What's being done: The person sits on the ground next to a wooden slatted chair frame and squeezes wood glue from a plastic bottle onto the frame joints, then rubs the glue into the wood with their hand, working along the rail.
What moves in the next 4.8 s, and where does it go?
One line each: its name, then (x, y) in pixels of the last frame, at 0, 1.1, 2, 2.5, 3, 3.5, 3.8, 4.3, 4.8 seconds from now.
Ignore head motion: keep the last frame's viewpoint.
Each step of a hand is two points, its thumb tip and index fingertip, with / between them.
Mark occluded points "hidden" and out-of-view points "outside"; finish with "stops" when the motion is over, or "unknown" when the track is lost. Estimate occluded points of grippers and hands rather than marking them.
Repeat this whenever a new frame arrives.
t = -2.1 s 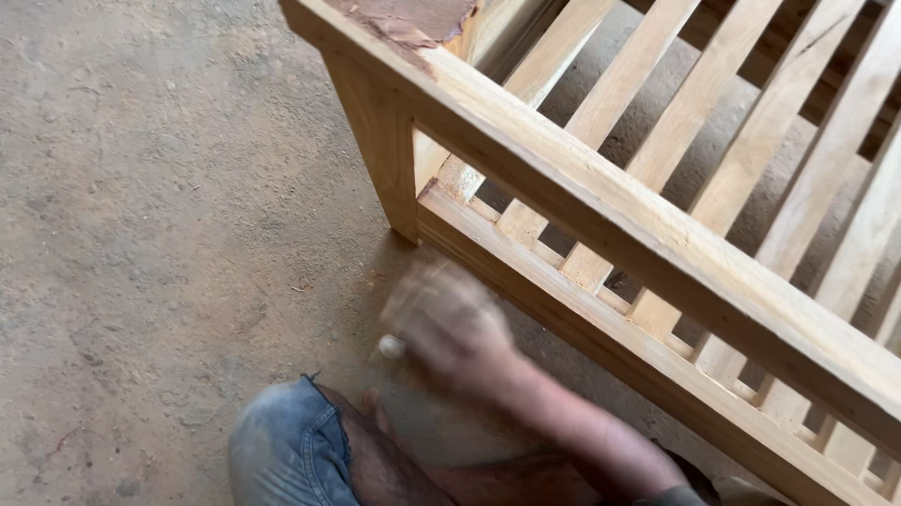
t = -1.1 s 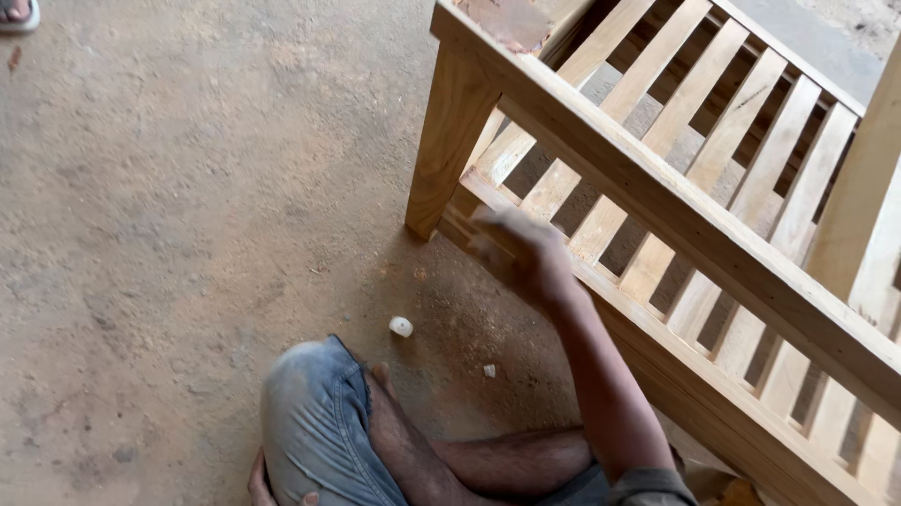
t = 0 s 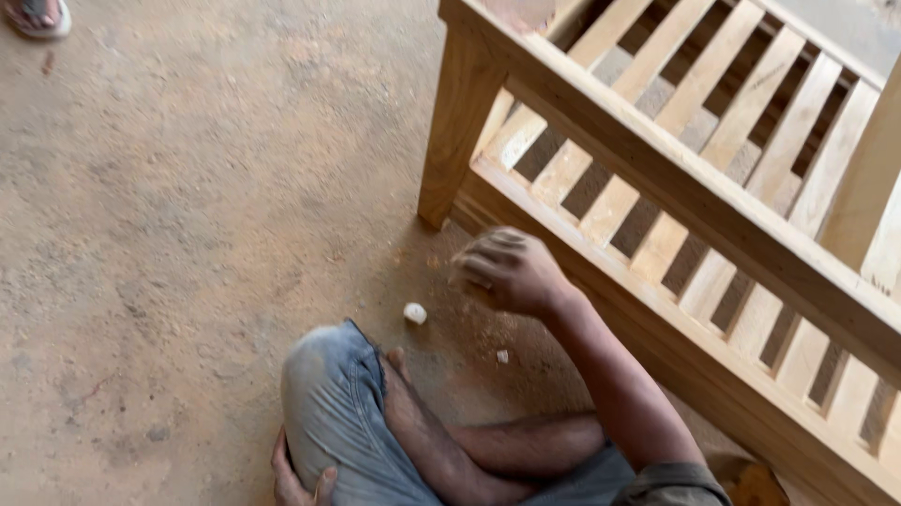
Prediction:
white plastic glue bottle: (415, 313) (415, 313) (607, 190) (585, 182) (575, 176) (575, 180) (571, 178) (571, 178) (579, 182)
left hand: (340, 458)/(274, 411) (320, 465)/(268, 422) (315, 467)/(263, 425) (315, 480)/(264, 435) (314, 481)/(262, 437) (312, 481)/(261, 438) (309, 478)/(260, 437) stops
right hand: (461, 266)/(456, 240) (407, 326)/(430, 289) (591, 204)/(613, 187) (571, 192)/(588, 174) (560, 185)/(578, 167) stops

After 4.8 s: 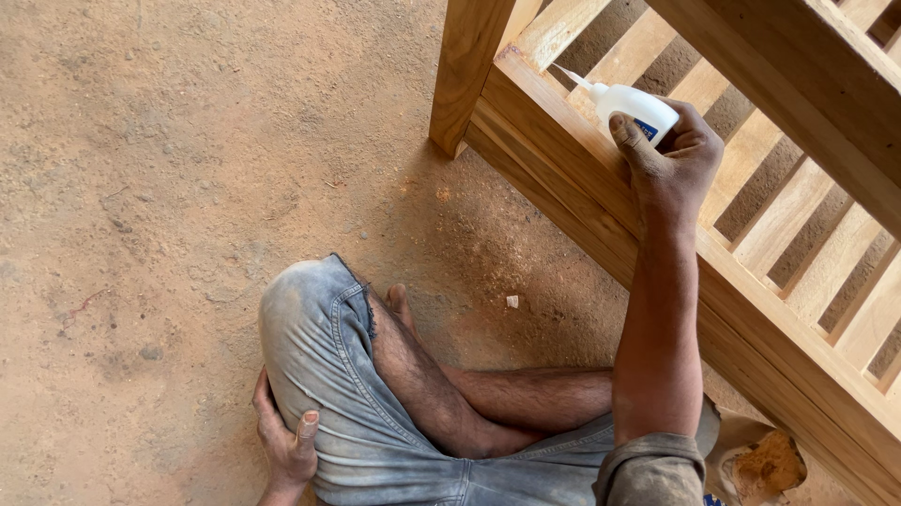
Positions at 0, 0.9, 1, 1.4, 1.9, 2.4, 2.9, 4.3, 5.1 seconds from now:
white plastic glue bottle: (635, 112) (638, 114) (637, 115) (640, 114) (644, 115) (652, 121) (639, 202) (460, 274) (460, 274)
left hand: (312, 412)/(266, 367) (309, 413)/(263, 367) (308, 411)/(262, 367) (309, 411)/(263, 366) (309, 410)/(263, 366) (309, 408)/(262, 366) (318, 404)/(270, 360) (322, 404)/(270, 358) (328, 394)/(268, 343)
right hand: (616, 116)/(638, 101) (620, 116)/(642, 104) (620, 116)/(641, 105) (623, 115)/(642, 106) (628, 114)/(648, 106) (636, 117)/(657, 112) (627, 203)/(651, 173) (560, 199)/(584, 167) (567, 130)/(581, 99)

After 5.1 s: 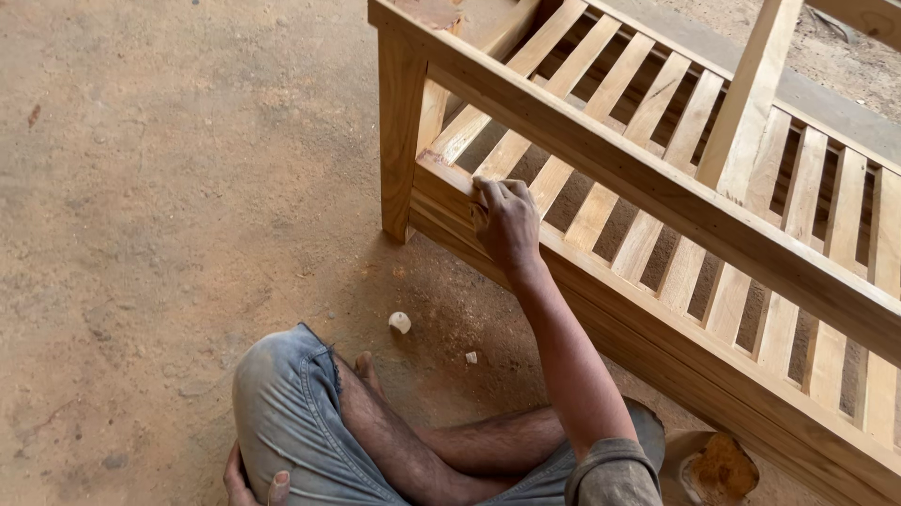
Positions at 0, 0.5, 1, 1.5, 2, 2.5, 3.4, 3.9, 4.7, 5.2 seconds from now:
white plastic glue bottle: (400, 322) (400, 322) (400, 322) (400, 322) (400, 322) (419, 342) (571, 239) (564, 232) stops
left hand: (288, 457)/(229, 418) (293, 455)/(228, 421) (226, 485)/(239, 417) outside/(468, 456) outside outside outside outside outside outside
right hand: (472, 203)/(476, 180) (474, 212)/(485, 192) (474, 207)/(479, 201) (474, 222)/(487, 203) (423, 381)/(443, 347) (403, 358)/(414, 334) (568, 257)/(584, 244) (561, 257)/(579, 243) stops

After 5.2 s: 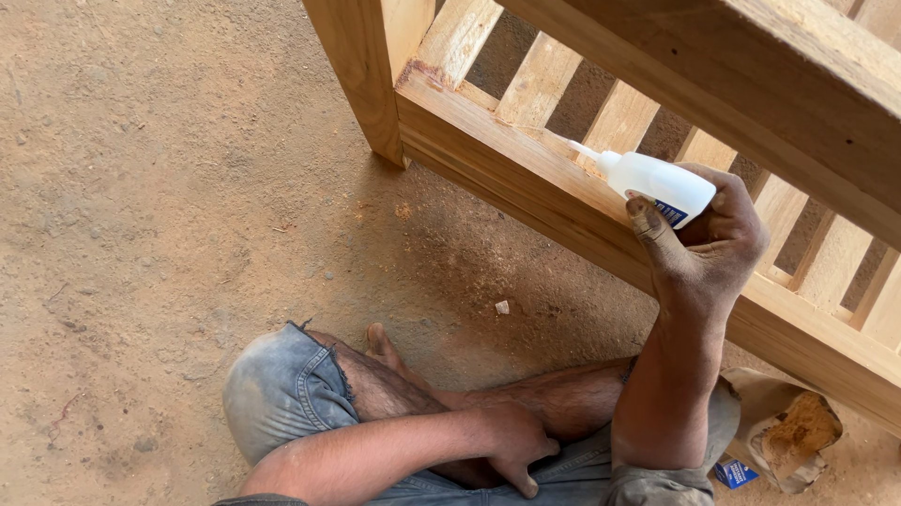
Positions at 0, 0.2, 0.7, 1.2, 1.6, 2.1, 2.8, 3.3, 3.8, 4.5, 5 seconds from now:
white plastic glue bottle: (662, 188) (674, 197) (686, 204) (697, 208) (708, 213) (717, 219) (717, 223) (715, 224) (712, 221) (720, 229) (703, 218)
right hand: (637, 200)/(669, 181) (646, 208)/(678, 187) (658, 216)/(693, 192) (664, 217)/(702, 198) (672, 224)/(712, 202) (679, 226)/(721, 207) (679, 229)/(722, 210) (678, 229)/(723, 211) (674, 230)/(717, 205) (670, 255)/(720, 219) (658, 254)/(712, 213)

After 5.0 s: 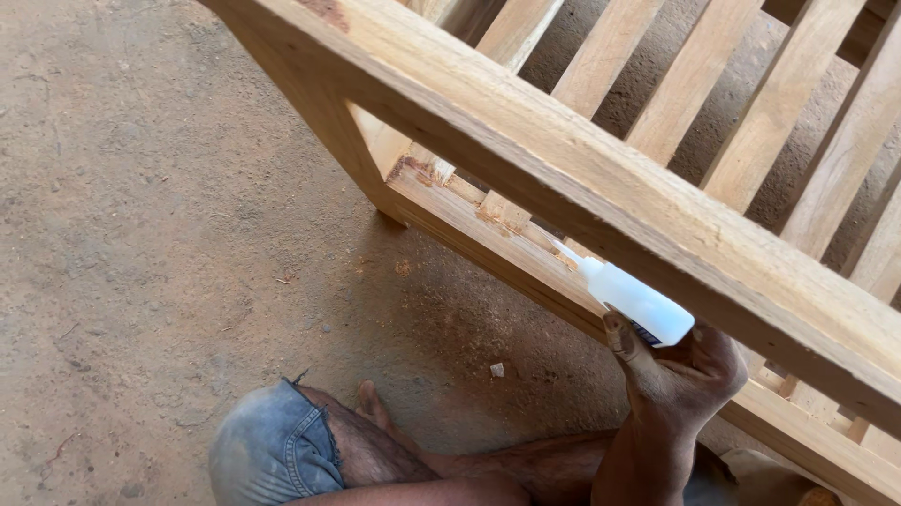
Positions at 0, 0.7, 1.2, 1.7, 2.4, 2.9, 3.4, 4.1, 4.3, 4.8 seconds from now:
white plastic glue bottle: (638, 302) (615, 295) (608, 293) (607, 294) (612, 293) (619, 298) (634, 304) (643, 306) (646, 307) (652, 309)
right hand: (619, 322)/(674, 283) (597, 312)/(641, 287) (588, 309)/(631, 283) (584, 304)/(622, 283) (585, 302)/(628, 281) (593, 307)/(639, 281) (609, 314)/(656, 293) (618, 314)/(668, 294) stops

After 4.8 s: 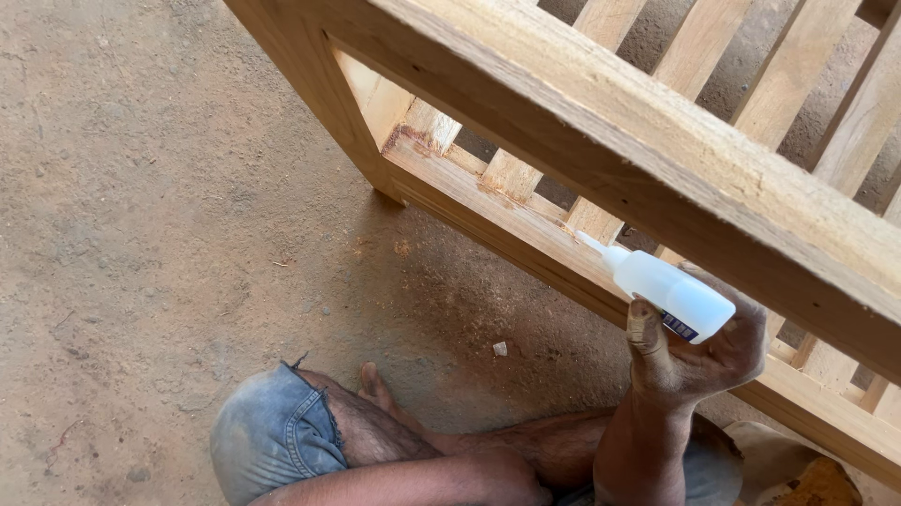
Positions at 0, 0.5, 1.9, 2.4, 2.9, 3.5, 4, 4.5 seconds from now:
white plastic glue bottle: (673, 295) (679, 296) (429, 290) stops
left hand: outside/(542, 496) outside/(541, 495) outside/(542, 473) outside/(510, 469) outside/(523, 463) stops
right hand: (645, 301)/(698, 284) (650, 303)/(703, 287) (444, 335)/(467, 292) outside (757, 424)/(765, 414) (483, 138)/(476, 114) (473, 192)/(472, 95) (500, 218)/(486, 113)

